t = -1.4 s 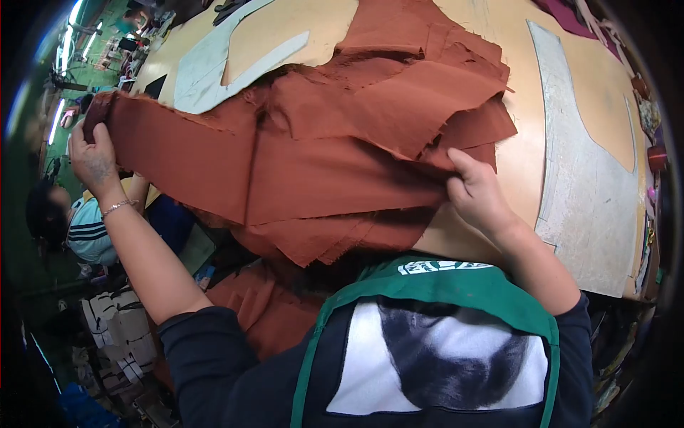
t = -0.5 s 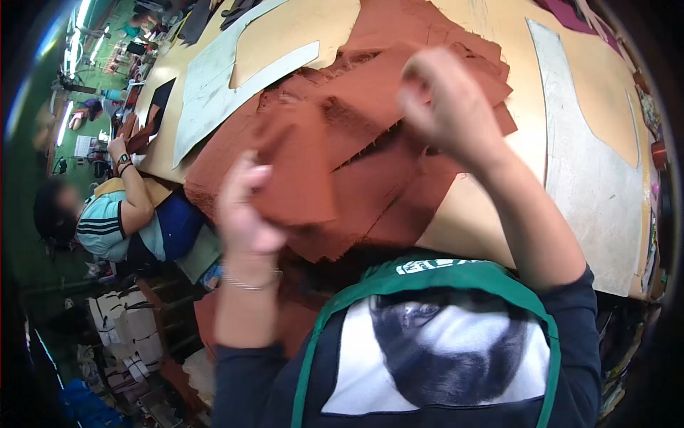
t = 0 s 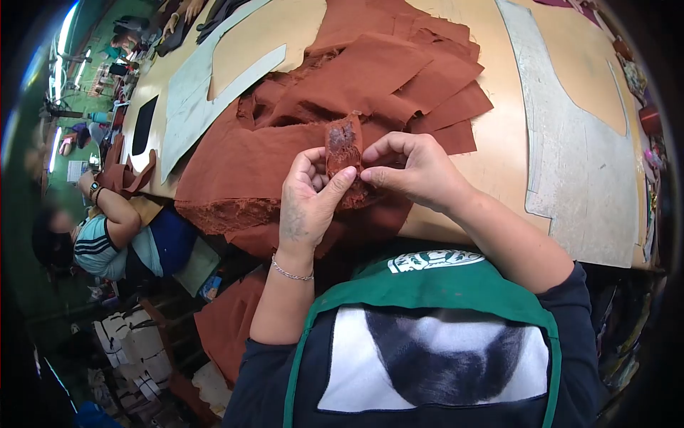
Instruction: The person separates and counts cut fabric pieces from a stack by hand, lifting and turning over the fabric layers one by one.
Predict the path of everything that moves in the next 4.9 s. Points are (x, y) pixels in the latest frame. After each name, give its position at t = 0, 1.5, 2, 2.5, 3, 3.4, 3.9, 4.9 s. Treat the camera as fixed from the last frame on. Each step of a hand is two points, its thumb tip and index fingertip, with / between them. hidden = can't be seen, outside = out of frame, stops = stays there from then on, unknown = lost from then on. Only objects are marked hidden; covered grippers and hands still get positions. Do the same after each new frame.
stack of rust-brown fabric pieces: (273, 177) (274, 173) (276, 172) (277, 172) (269, 171) (275, 171) (261, 167) (294, 176)
rust-brown fabric piece: hidden hidden hidden hidden hidden hidden (373, 147) (360, 140)
left hand: (349, 167)/(336, 149) (347, 163)/(333, 150) (355, 164)/(338, 150) (366, 166)/(343, 151) (347, 157)/(325, 137) (364, 160)/(338, 139) (326, 170)/(307, 151) (279, 181)/(288, 157)
right hand: (363, 174)/(369, 164) (375, 157)/(378, 160) (374, 155)/(379, 157) (378, 151)/(380, 155) (388, 150)/(394, 146) (378, 170)/(390, 163) (392, 161)/(400, 151) (388, 148)/(379, 139)

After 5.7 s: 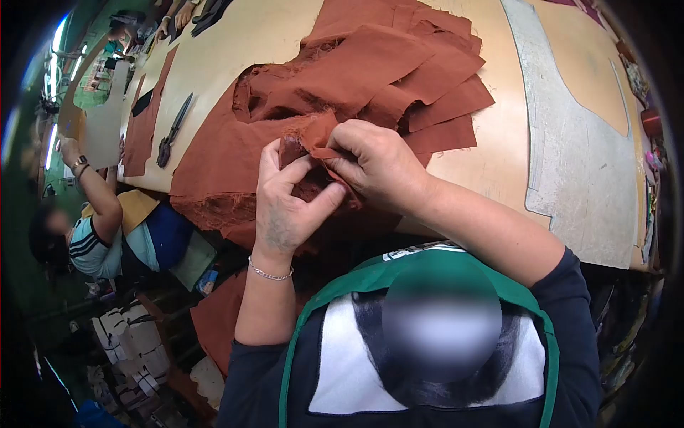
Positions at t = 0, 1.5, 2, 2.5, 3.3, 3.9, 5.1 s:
stack of rust-brown fabric pieces: (246, 171) (168, 165) (271, 159) (179, 179) (220, 173) (252, 175) (267, 172)
rust-brown fabric piece: (323, 139) (331, 114) (331, 121) (316, 152) (385, 90) stops
left hand: (338, 182)/(326, 158) (75, 168)/(84, 159) (296, 182)/(288, 165) (93, 179)/(93, 170) (293, 167)/(292, 160) (335, 169)/(307, 151) (364, 180)/(329, 141)
right hand: (327, 161)/(337, 150) (413, 22)/(425, 6) (327, 125)/(332, 111) (425, 111)/(423, 102) (326, 179)/(339, 166) (354, 176)/(358, 166) (366, 170)/(371, 170)

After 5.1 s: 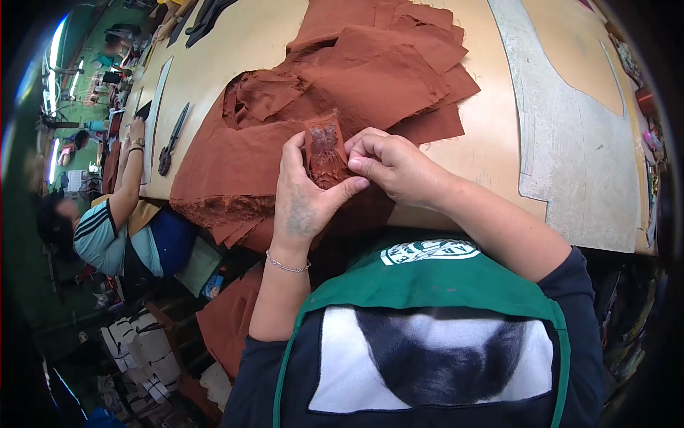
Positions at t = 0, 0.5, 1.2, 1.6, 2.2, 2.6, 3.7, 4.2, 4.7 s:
stack of rust-brown fabric pieces: (256, 171) (251, 172) (252, 178) (191, 190) (199, 195) (176, 179) (243, 178) (252, 176) (254, 174)
rust-brown fabric piece: hidden hidden (333, 144) (289, 125) (280, 153) (286, 160) (328, 93) stops
left hand: (350, 174)/(314, 138) (346, 167)/(312, 134) (211, 197)/(209, 161) (129, 205)/(128, 177) (129, 226)/(126, 202) (84, 186)/(75, 179) (309, 182)/(302, 169) (330, 183)/(314, 168) (339, 183)/(318, 167)
right hand: (351, 163)/(356, 163) (349, 192)/(364, 177) (379, 143)/(383, 136) (344, 134)/(329, 94) (263, 124)/(268, 125) (298, 151)/(305, 143) (332, 188)/(340, 175) (335, 179)/(345, 177) (343, 172)/(346, 169)

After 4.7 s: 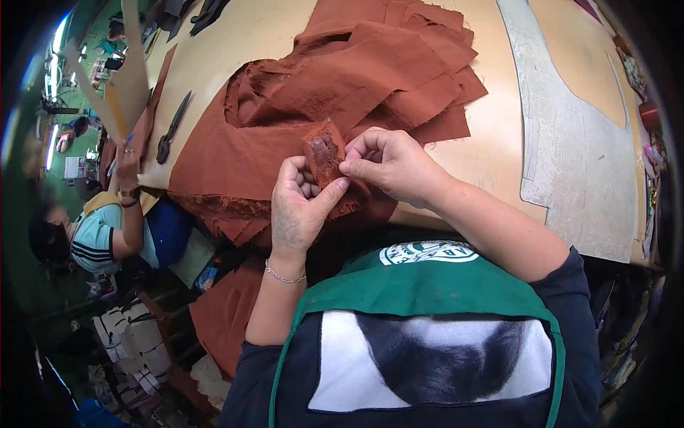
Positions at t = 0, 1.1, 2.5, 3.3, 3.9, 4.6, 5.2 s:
left hand: (344, 178)/(323, 162) (322, 170)/(299, 154) (361, 185)/(311, 140) (327, 162)/(305, 133) stops
right hand: (348, 168)/(351, 165) (355, 162)/(359, 161) (355, 148)/(355, 159) (349, 187)/(356, 173) (356, 183)/(361, 174) (350, 189)/(358, 175) (351, 190)/(355, 175)

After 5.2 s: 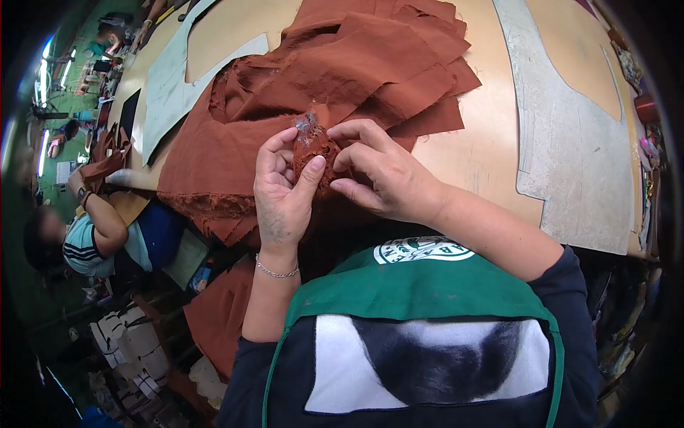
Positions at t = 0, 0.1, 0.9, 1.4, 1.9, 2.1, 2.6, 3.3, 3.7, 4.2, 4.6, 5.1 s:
stack of rust-brown fabric pieces: (242, 166) (242, 165) (242, 165) (243, 167) (253, 165) (255, 163) (249, 164) (247, 159) (220, 159) (255, 162) (260, 158) (243, 161)
curved rust-brown fabric piece: hidden hidden hidden hidden hidden hidden hidden (281, 147) (293, 138) (172, 139) (144, 130) (151, 99)
left hand: (321, 156)/(297, 128) (320, 158)/(296, 128) (319, 158)/(296, 130) (322, 164)/(302, 137) (340, 172)/(336, 172) (329, 166)/(331, 172) (364, 188)/(337, 177) (320, 171)/(318, 173) (281, 145)/(279, 147) (84, 85)/(89, 89) (52, 79)/(53, 85) unknown
right hand: (341, 186)/(346, 170) (340, 181)/(345, 168) (355, 174)/(363, 160) (347, 170)/(360, 145) (347, 178)/(357, 125) (347, 171)/(355, 117) (347, 152)/(355, 118) (336, 171)/(354, 104) (325, 160)/(336, 100) (341, 147)/(342, 109) (346, 150)/(342, 111) (349, 158)/(339, 117)

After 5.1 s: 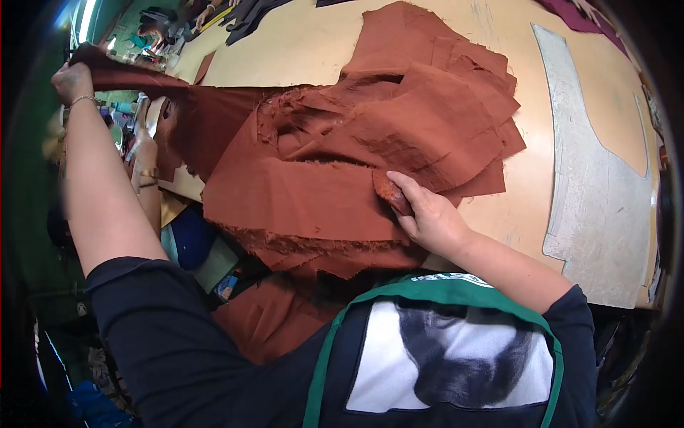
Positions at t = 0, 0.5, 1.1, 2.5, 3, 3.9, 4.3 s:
stack of rust-brown fabric pieces: (299, 203) (306, 202) (322, 208) (322, 209) (323, 214) (325, 210) (325, 208)
curved rust-brown fabric piece: (198, 112) (237, 71) (261, 118) stops
left hand: (73, 64)/(72, 68) outside (282, 117)/(282, 111) (412, 258)/(405, 239) (408, 253)/(409, 241) (404, 247)/(406, 239) (403, 245)/(406, 237)
right hand: (400, 213)/(395, 174) (397, 213)/(398, 173) (398, 221)/(400, 176) (416, 181)/(403, 170) stops

